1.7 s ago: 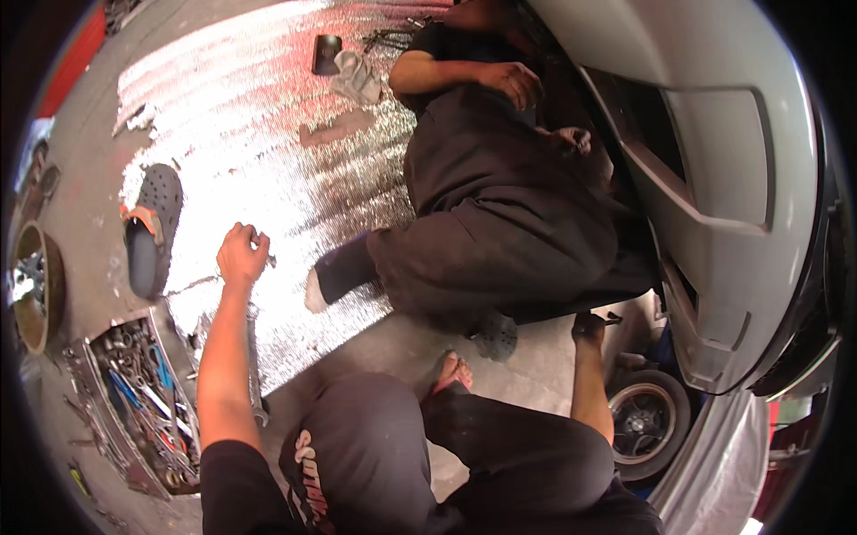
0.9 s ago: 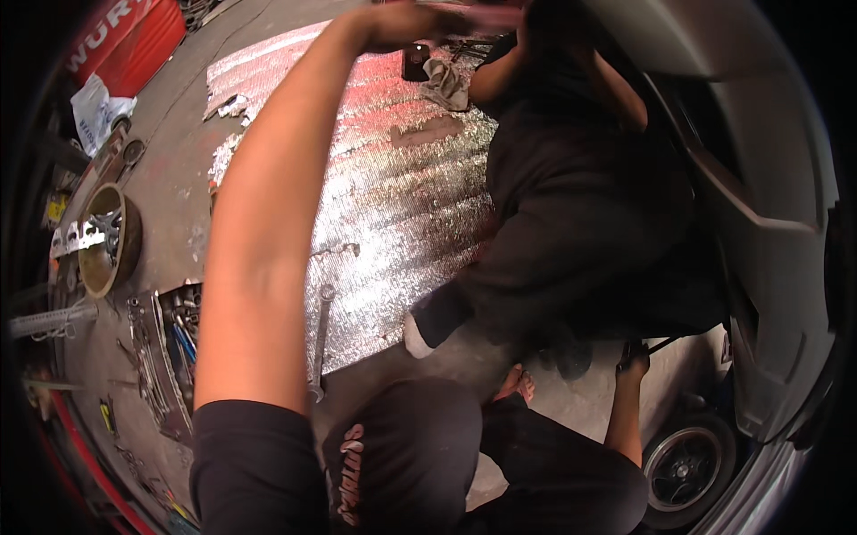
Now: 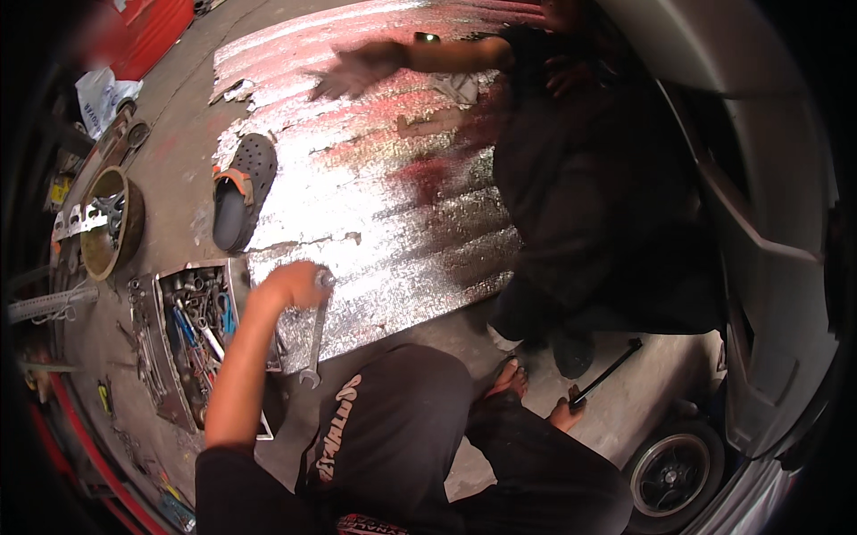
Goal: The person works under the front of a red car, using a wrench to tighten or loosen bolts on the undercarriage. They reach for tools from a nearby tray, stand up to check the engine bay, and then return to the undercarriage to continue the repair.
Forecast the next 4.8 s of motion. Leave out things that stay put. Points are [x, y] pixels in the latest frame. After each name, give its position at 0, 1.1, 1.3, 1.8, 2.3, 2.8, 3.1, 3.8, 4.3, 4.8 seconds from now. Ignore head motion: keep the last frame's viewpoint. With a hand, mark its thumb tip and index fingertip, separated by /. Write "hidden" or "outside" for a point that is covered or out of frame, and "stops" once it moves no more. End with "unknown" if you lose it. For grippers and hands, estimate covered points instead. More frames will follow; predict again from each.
black L-shaped socket wrench: [605, 374] [591, 378] [597, 379] [546, 465] [503, 317] [338, 107] [319, 100] [321, 125] [295, 113] [323, 105]
shiny metal gasket: [80, 221] [80, 221] [80, 221] [80, 221] [80, 221] [80, 221] [86, 220] hidden hidden [85, 182]
left hand: [330, 296]/[324, 273] [395, 324]/[377, 286] [390, 321]/[380, 288] [270, 339]/[262, 312] [167, 403]/[157, 374] [143, 179]/[134, 171] [128, 200]/[122, 191] [110, 210]/[104, 217] [125, 202]/[118, 206] [96, 185]/[90, 187]
right hand: [564, 401]/[575, 390] [529, 448]/[535, 437] [529, 459]/[535, 449] [537, 490]/[537, 481] [537, 417]/[531, 413] [337, 139]/[342, 140] [306, 112]/[318, 120] [303, 124]/[322, 132] [293, 116]/[312, 126] [311, 114]/[326, 124]

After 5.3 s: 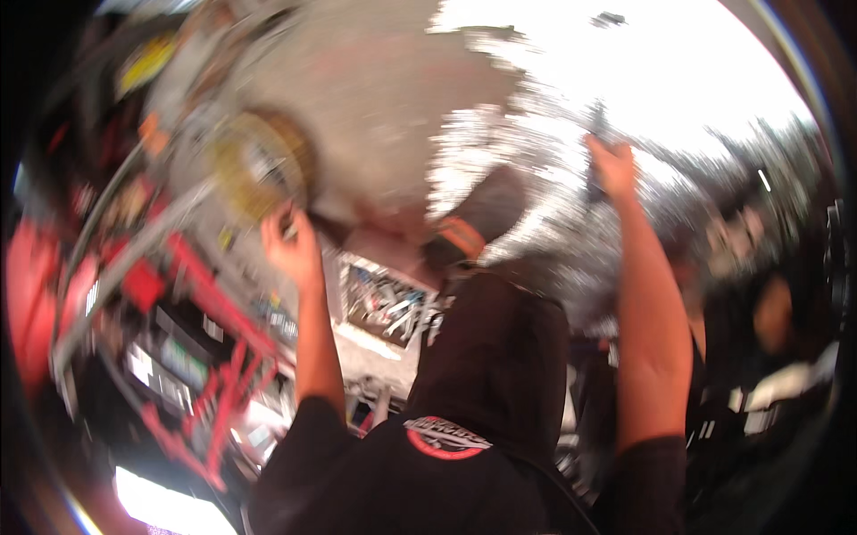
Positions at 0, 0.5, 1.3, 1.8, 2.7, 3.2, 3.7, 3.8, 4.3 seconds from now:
black L-shaped socket wrench: [597, 147] [561, 96] [572, 112] stops
long silver spanner and breaker bar bunch: hidden [781, 331] [781, 331] [731, 296] [519, 259] [469, 85] [436, 78] stops
left hand: [298, 215]/[292, 207] [545, 281]/[543, 256] [557, 260]/[550, 245] [561, 252]/[558, 243] [560, 254]/[556, 246] [562, 255]/[554, 229] [557, 257]/[550, 249] stops
right hand: [575, 137]/[585, 159] [562, 141]/[572, 153] [566, 201]/[583, 188] [742, 288]/[746, 282] [551, 226]/[551, 225] [453, 81]/[479, 72] [535, 208]/[558, 191] [617, 237]/[632, 232] [567, 168]/[586, 170]

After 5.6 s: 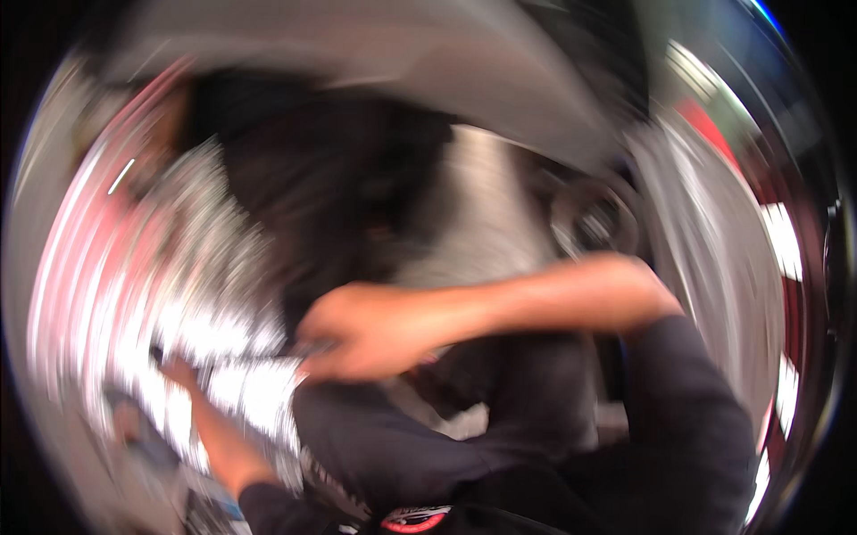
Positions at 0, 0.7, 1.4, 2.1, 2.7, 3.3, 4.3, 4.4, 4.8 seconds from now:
black L-shaped socket wrench: [241, 357] [608, 332] [584, 296] [571, 289] [566, 289] [552, 280] [549, 290] [547, 287] [555, 285]
left hand: [195, 349]/[180, 344] [228, 339]/[188, 338] [240, 357]/[194, 363] [239, 355]/[196, 362] [254, 362]/[222, 369] [273, 369]/[241, 372] unknown
right hand: [311, 377]/[327, 356] [613, 416]/[612, 414] [607, 381]/[610, 389] [604, 365]/[608, 373] [603, 351]/[604, 359] [602, 341]/[597, 348] [598, 351]/[595, 357] [598, 348]/[595, 354] [603, 342]/[599, 348]

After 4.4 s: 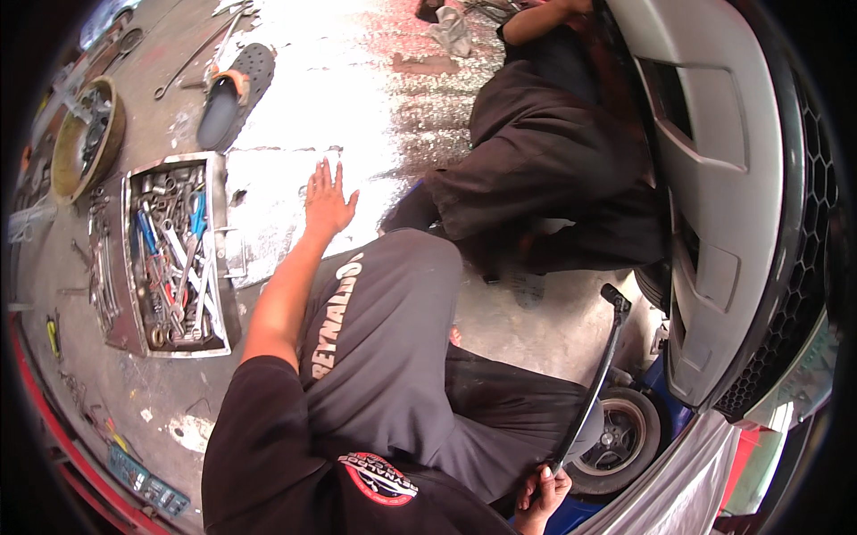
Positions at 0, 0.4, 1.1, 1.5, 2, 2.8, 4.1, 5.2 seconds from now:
black L-shaped socket wrench: [596, 385] [599, 391] [601, 391] [602, 387] [601, 384] [603, 372] [529, 193] [327, 119]
left hand: [358, 190]/[339, 162] [337, 206]/[312, 181] [292, 204]/[283, 207] [281, 201]/[277, 204] [282, 199]/[277, 205] [279, 200]/[277, 200] [297, 161]/[287, 164] [293, 161]/[287, 161]
right hand: [550, 469]/[541, 470] [554, 470]/[544, 471] [563, 469]/[551, 468] [563, 468]/[551, 466] [566, 467]/[553, 463] [566, 466]/[561, 457] [541, 356]/[548, 349] [328, 145]/[357, 149]

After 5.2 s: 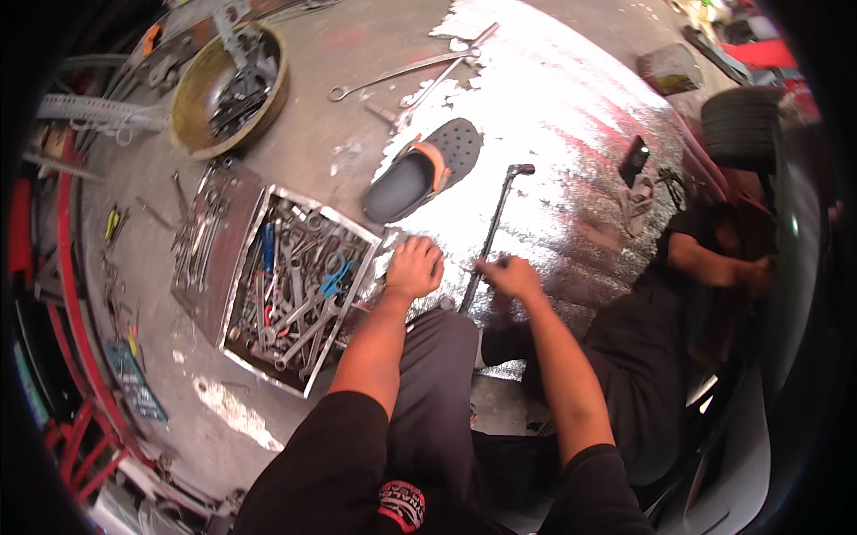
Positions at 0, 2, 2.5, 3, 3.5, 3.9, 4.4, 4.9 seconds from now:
black L-shaped socket wrench: [491, 234] hidden [448, 235] stops
left hand: [443, 261]/[436, 255] [476, 261]/[468, 238] [403, 274]/[412, 239] [393, 288]/[405, 240] [432, 302]/[428, 248] unknown
right hand: [481, 266]/[501, 276] [494, 281]/[501, 269] unknown

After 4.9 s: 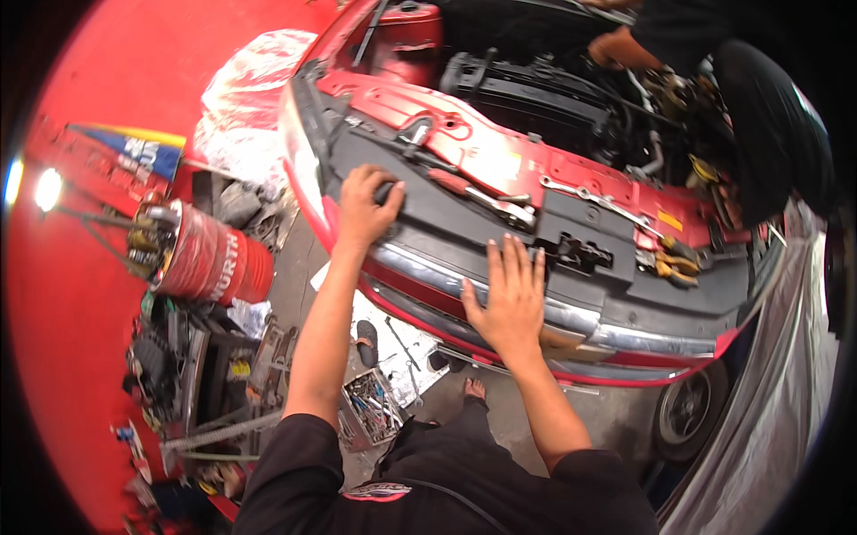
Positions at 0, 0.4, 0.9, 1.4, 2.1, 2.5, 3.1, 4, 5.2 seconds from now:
left hand: [397, 184]/[389, 180] [382, 190]/[378, 189] [345, 264]/[342, 270] [364, 451]/[357, 448] [424, 497]/[432, 496] [451, 474]/[451, 481] [455, 473]/[447, 472] stops
right hand: [470, 280]/[494, 242] [463, 288]/[490, 247] [466, 284]/[494, 245] [483, 277]/[502, 251] [452, 469]/[455, 442] [459, 474]/[458, 444] [457, 457]/[464, 442] stops

